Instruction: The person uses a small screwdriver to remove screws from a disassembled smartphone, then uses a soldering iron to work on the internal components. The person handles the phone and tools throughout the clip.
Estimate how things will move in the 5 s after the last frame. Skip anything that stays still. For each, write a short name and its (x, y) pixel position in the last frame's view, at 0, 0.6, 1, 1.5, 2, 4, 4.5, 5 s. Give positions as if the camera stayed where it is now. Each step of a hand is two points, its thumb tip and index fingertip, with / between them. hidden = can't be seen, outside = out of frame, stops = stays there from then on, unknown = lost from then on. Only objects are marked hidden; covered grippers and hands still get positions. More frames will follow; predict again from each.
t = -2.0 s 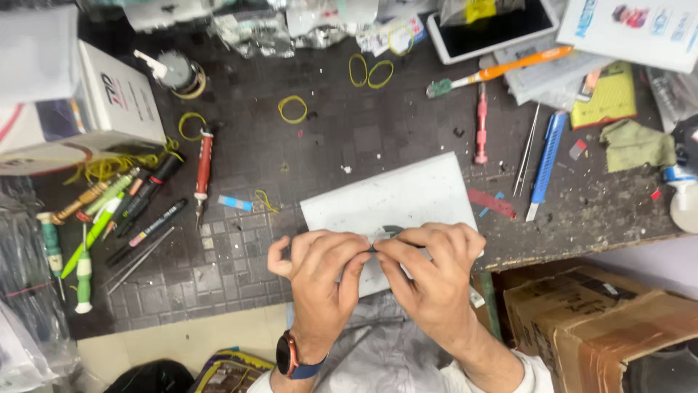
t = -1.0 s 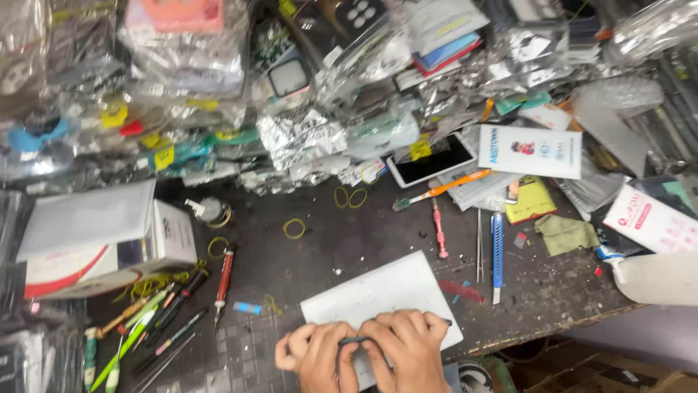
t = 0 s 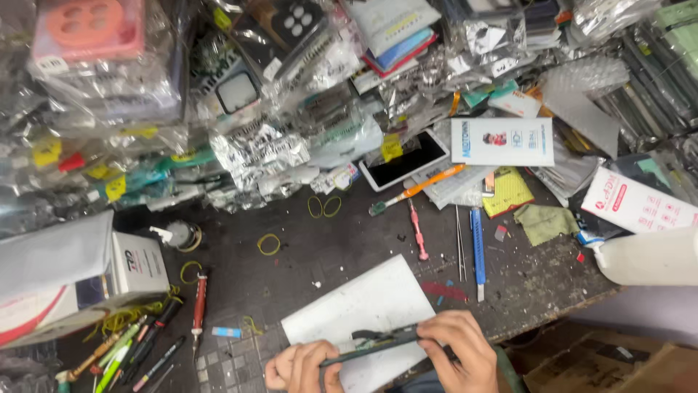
dark disassembled smartphone: (372, 347) (377, 345) (375, 346) (376, 344) (373, 339) (386, 324) (384, 328) (367, 332)
right hand: (423, 337)/(427, 327) (425, 336)/(430, 324) (423, 335)/(427, 323) (428, 333)/(434, 321) (424, 327)/(430, 317) stops

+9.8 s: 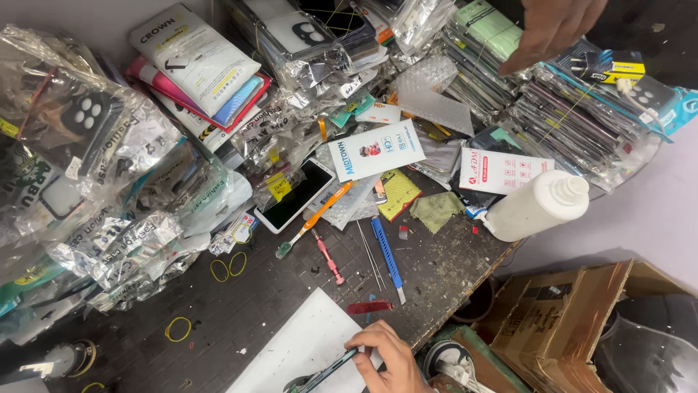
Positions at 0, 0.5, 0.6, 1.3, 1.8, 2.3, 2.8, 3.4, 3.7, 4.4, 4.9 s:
dark disassembled smartphone: (318, 379) (318, 385) (316, 381) outside outside outside outside outside outside outside outside
right hand: (356, 353)/(357, 344) (357, 356)/(357, 347) (355, 354)/(355, 344) (353, 358)/(353, 345) (355, 355)/(354, 344) (352, 364)/(353, 344) (344, 364)/(343, 353) (344, 365)/(344, 355) outside/(315, 387) outside outside

